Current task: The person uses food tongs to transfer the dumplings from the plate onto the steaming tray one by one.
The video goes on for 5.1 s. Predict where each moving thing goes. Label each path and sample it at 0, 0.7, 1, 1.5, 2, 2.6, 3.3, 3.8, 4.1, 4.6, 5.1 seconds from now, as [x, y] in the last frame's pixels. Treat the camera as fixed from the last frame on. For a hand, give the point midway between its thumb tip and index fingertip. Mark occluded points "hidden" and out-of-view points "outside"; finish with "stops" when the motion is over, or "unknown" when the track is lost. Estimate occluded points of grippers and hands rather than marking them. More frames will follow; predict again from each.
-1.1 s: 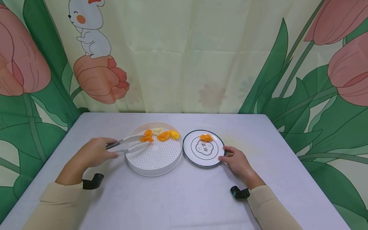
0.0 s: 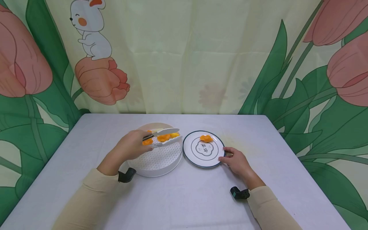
metal food tongs with white tips: [151, 141] [180, 139] [185, 141] [188, 141] [187, 140] [187, 140] [160, 138] [141, 142] [136, 144] stops
orange dumpling: [206, 139] [206, 139] [206, 139] [206, 139] [206, 138] [206, 137] [185, 131] [167, 133] [163, 137] [162, 139] [162, 144]
left hand: [153, 142] [182, 143] [186, 143] [188, 143] [189, 144] [188, 142] [163, 140] [144, 144] [138, 146] stops

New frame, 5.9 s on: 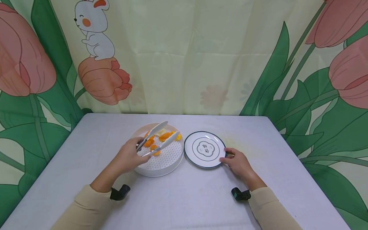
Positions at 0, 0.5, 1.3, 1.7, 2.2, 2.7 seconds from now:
metal food tongs with white tips: [144, 149] [154, 155] [172, 165] [183, 170] [189, 176] [188, 177]
left hand: [148, 149] [160, 152] [177, 161] [186, 167] [192, 174] [191, 176]

